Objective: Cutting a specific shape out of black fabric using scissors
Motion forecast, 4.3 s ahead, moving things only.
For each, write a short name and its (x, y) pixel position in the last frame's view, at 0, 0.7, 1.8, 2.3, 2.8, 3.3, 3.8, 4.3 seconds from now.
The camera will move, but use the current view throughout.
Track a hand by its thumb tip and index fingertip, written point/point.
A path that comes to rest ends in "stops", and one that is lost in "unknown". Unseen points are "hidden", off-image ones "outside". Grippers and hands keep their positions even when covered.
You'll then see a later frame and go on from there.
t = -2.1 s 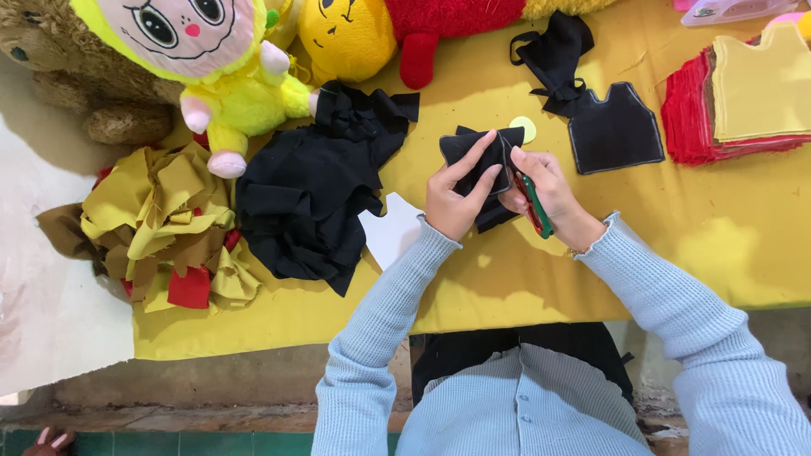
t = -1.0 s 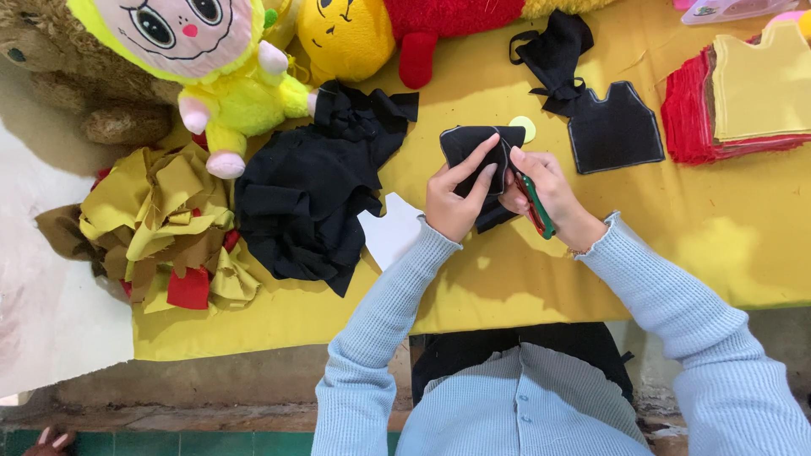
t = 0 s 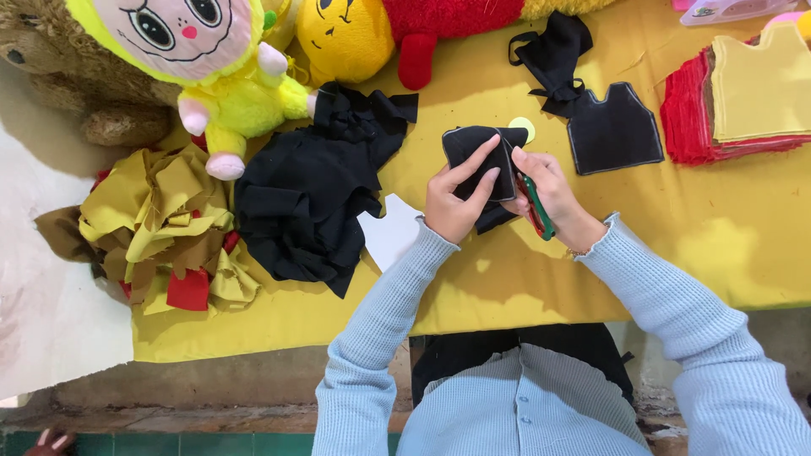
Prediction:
left hand: (494, 173)/(492, 142) (495, 174)/(495, 144) (501, 180)/(499, 144) (492, 167)/(493, 151) (494, 172)/(492, 137) (498, 172)/(490, 138) (480, 162)/(477, 133) (494, 172)/(485, 131)

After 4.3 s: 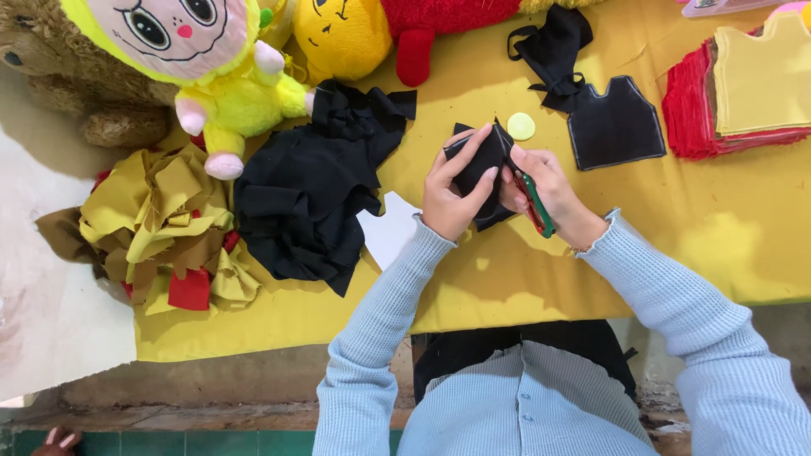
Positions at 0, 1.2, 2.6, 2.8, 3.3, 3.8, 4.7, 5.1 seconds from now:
left hand: (493, 168)/(483, 127) (494, 163)/(484, 130) (492, 160)/(492, 148) (486, 158)/(484, 139) (494, 165)/(491, 136) stops

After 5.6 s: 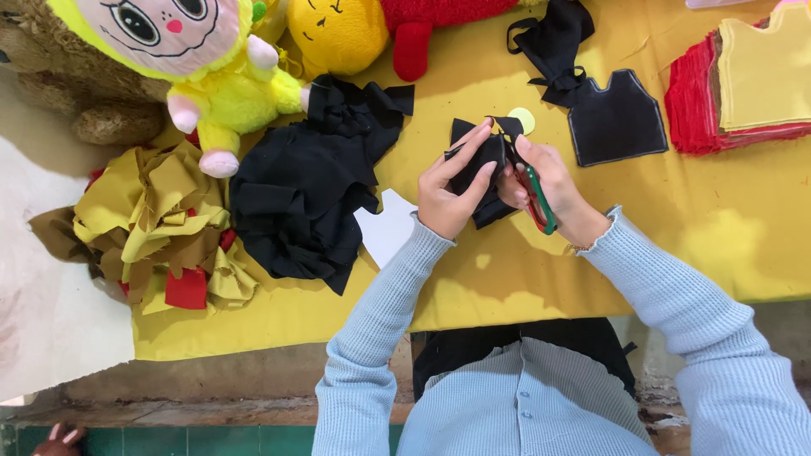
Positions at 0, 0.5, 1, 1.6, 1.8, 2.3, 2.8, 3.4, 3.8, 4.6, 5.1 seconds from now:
black fabric piece with chalk outline: (478, 162) (470, 162) (469, 164) (479, 166) (479, 166) (483, 167) (483, 167) (483, 166) (472, 155) (513, 161) (497, 149)
green and red thread snips: (532, 194) (529, 195) (531, 195) (537, 194) (536, 194) (534, 195) (534, 195) (534, 197) (516, 165) (550, 130) (546, 140)
left hand: (492, 163)/(486, 127) (483, 158)/(475, 122) (477, 157)/(471, 119) (489, 168)/(487, 124) (489, 167)/(487, 124) (495, 169)/(491, 125) (496, 170)/(492, 125) (495, 169)/(491, 124) (481, 154)/(461, 112) (500, 159)/(497, 142) (482, 148)/(479, 132)
right hand: (518, 140)/(505, 173) (514, 143)/(496, 176) (516, 142)/(498, 175) (522, 139)/(503, 177) (520, 140)/(505, 177) (516, 141)/(505, 176) (517, 143)/(504, 176) (515, 142)/(508, 174) (501, 151)/(489, 135) (511, 148)/(516, 94) (506, 153)/(511, 129)

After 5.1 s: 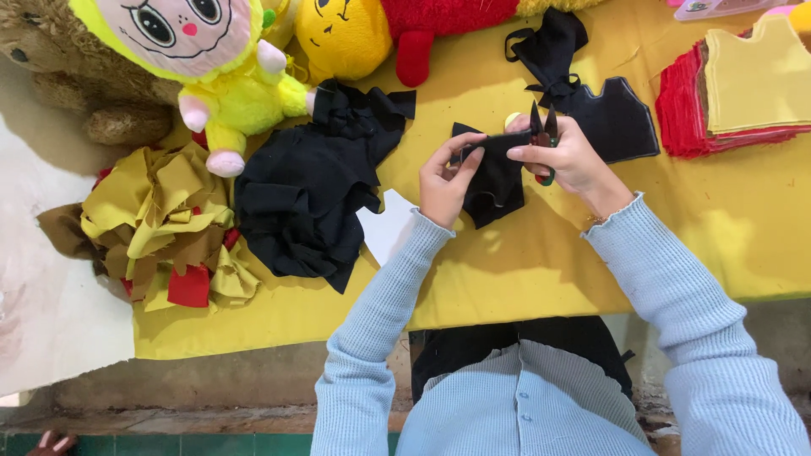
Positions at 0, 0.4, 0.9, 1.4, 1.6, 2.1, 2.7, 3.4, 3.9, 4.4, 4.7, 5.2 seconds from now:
black fabric piece with chalk outline: (497, 149) (489, 160) (499, 158) (489, 157) (495, 162) (482, 163) (483, 162) (481, 167) (473, 164) (488, 157) (481, 153) (486, 168)
green and red thread snips: (544, 141) (548, 140) (551, 140) (548, 140) (552, 137) (539, 151) (536, 153) (533, 154) (521, 160) (544, 137) (547, 137) (534, 152)
left hand: (482, 149)/(480, 133) (458, 141)/(463, 134) (472, 145)/(479, 146) (461, 141)/(467, 131) (500, 163)/(494, 154) (476, 156)/(474, 136) (497, 156)/(494, 142) (500, 157)/(497, 145) (491, 154)/(485, 141) (485, 154)/(480, 144) (466, 142)/(463, 132) (471, 146)/(466, 123)
right hand: (505, 153)/(509, 130) (513, 151)/(521, 126) (517, 141)/(521, 140) (516, 143)/(522, 137) (521, 138)/(527, 136) (511, 172)/(511, 161) (504, 171)/(506, 160) (503, 168)/(503, 160) (515, 136)/(490, 138) (513, 133)/(517, 128) (521, 135)/(523, 134) (501, 161)/(501, 147)

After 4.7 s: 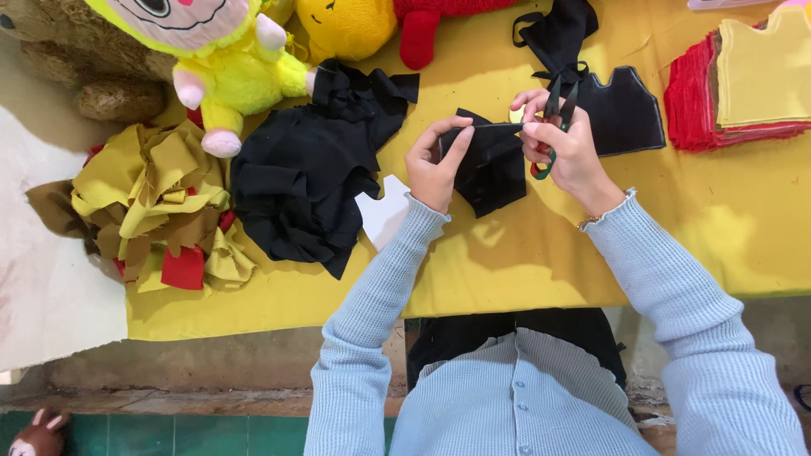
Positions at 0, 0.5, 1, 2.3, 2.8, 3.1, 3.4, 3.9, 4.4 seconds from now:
black fabric piece with chalk outline: (484, 141) (488, 156) (496, 149) (478, 154) (490, 171) (494, 173) (492, 165) (480, 157) (467, 152)
green and red thread snips: (553, 127) (538, 142) (551, 132) (533, 144) (535, 140) (537, 137) (537, 137) (526, 153) (520, 176)
left hand: (470, 129)/(467, 119) (474, 133)/(469, 109) (499, 147)/(489, 129) (494, 141)/(479, 115) (469, 141)/(497, 129) (491, 152)/(507, 149) (501, 152)/(506, 140) (494, 143)/(496, 125) (481, 138)/(476, 117)
right hand: (526, 124)/(528, 122) (504, 150)/(504, 135) (509, 142)/(516, 129) (500, 154)/(505, 144) (509, 140)/(510, 141) (509, 135)/(510, 137) (509, 130)/(509, 135) (532, 121)/(499, 138) (505, 137)/(497, 165)

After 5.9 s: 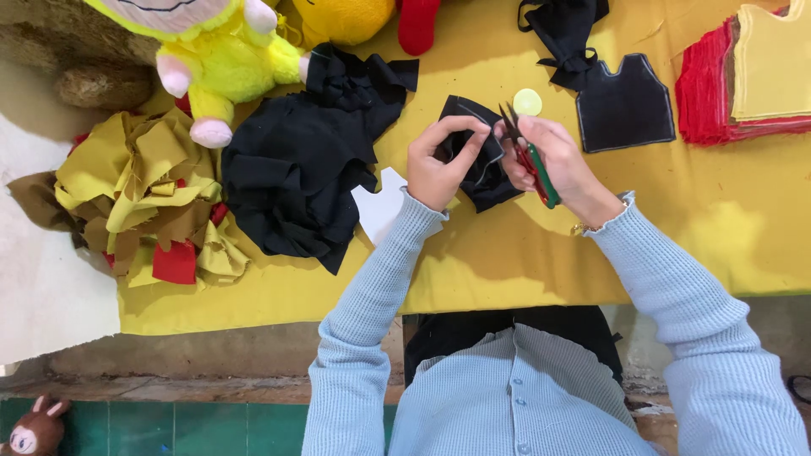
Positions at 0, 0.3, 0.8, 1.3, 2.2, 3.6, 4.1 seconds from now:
green and red thread snips: (530, 161) (529, 167) (527, 177) stops
left hand: (487, 135)/(485, 126) (487, 138)/(488, 114) (487, 137)/(478, 110) (487, 138)/(478, 109) (488, 140)/(476, 104) (486, 139)/(467, 106) (486, 138)/(463, 105)
right hand: (519, 119)/(499, 140) (516, 125)/(506, 153) (509, 135)/(495, 162) (508, 136)/(502, 164) (506, 139)/(491, 158) (508, 136)/(497, 159) (511, 139)/(490, 154)

